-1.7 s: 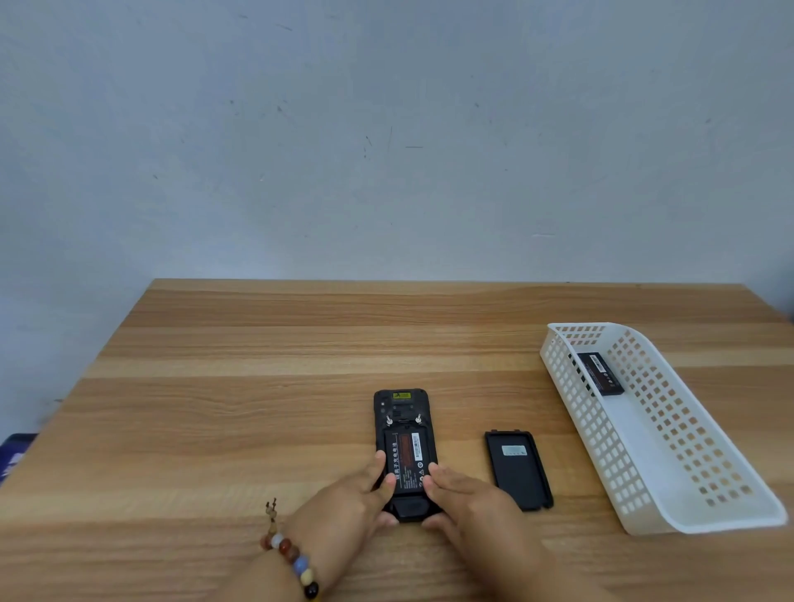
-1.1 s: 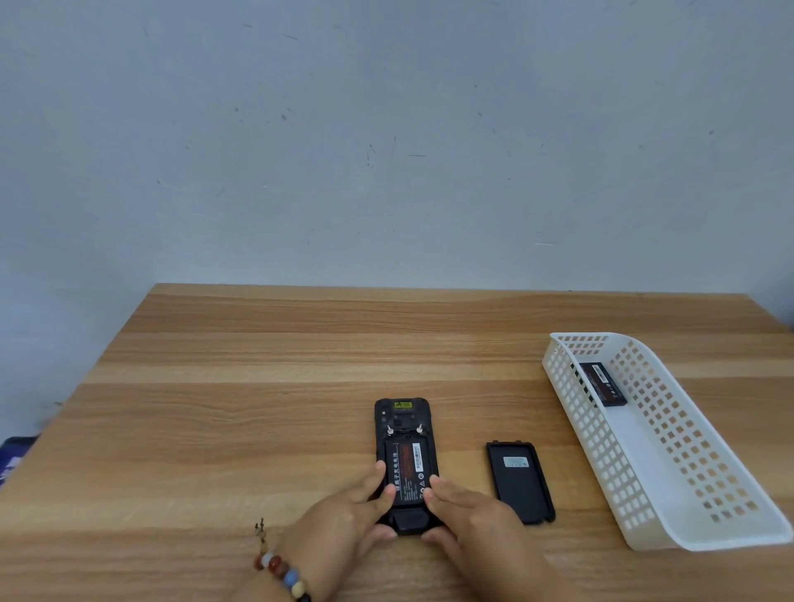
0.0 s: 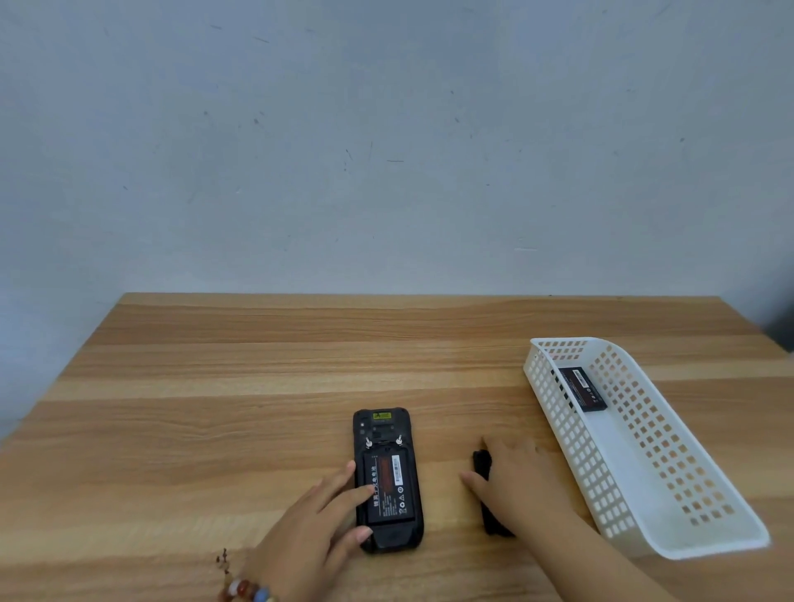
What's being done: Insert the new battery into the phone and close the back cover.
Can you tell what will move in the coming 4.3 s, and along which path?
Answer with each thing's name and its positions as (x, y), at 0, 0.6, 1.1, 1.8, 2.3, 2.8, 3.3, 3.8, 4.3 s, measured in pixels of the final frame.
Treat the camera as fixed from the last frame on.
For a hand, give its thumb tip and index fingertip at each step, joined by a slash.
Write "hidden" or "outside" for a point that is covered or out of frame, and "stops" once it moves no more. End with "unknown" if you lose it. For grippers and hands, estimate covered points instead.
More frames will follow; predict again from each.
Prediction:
black phone back cover: (495, 492) (486, 428) (429, 422) (401, 394) (397, 380) (388, 456) (388, 476) (388, 483) (388, 497)
left hand: (369, 521)/(373, 482) (359, 516)/(376, 481) (406, 417)/(423, 415) (390, 388)/(379, 359) (382, 407)/(385, 367) (369, 478)/(367, 434) (371, 498)/(354, 425) (370, 517)/(366, 443) (381, 550)/(364, 451)
right hand: (457, 464)/(479, 430) (463, 444)/(489, 384) (413, 460)/(471, 393) (426, 410)/(419, 397) (419, 395)/(412, 396) (402, 469)/(406, 397) (402, 481)/(406, 407) (402, 495)/(401, 418) (398, 557)/(404, 427)

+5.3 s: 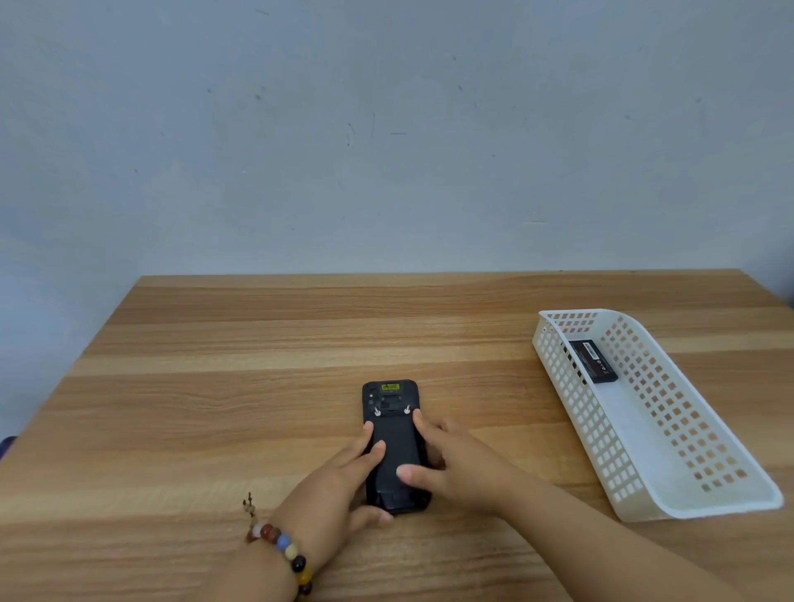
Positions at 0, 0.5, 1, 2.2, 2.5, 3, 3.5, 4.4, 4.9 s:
left hand: (393, 503)/(386, 421) (399, 511)/(390, 449) (397, 512)/(386, 436) (392, 518)/(392, 425) (391, 515)/(392, 421) (398, 498)/(396, 420) (397, 503)/(387, 400) (391, 507)/(376, 413) (392, 502)/(380, 415)
right hand: (393, 471)/(412, 399) (406, 433)/(417, 411) (404, 433)/(400, 386) (402, 431)/(404, 395) (401, 434)/(405, 399) (410, 467)/(403, 397) stops

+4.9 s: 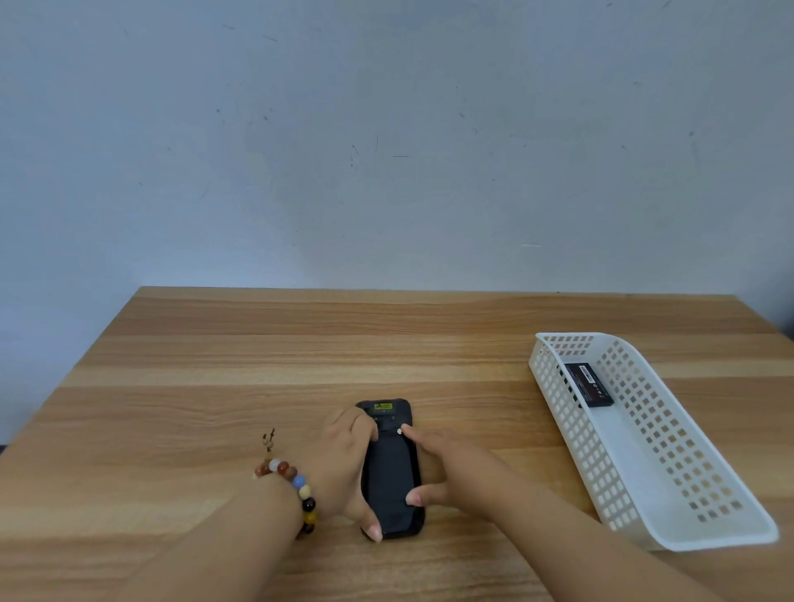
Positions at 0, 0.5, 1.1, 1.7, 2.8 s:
left hand: (384, 526)/(375, 435) (391, 530)/(373, 417) (387, 537)/(366, 416) stops
right hand: (404, 496)/(397, 417) (403, 496)/(398, 416) (411, 510)/(401, 419) (415, 523)/(402, 418) (416, 523)/(401, 418)

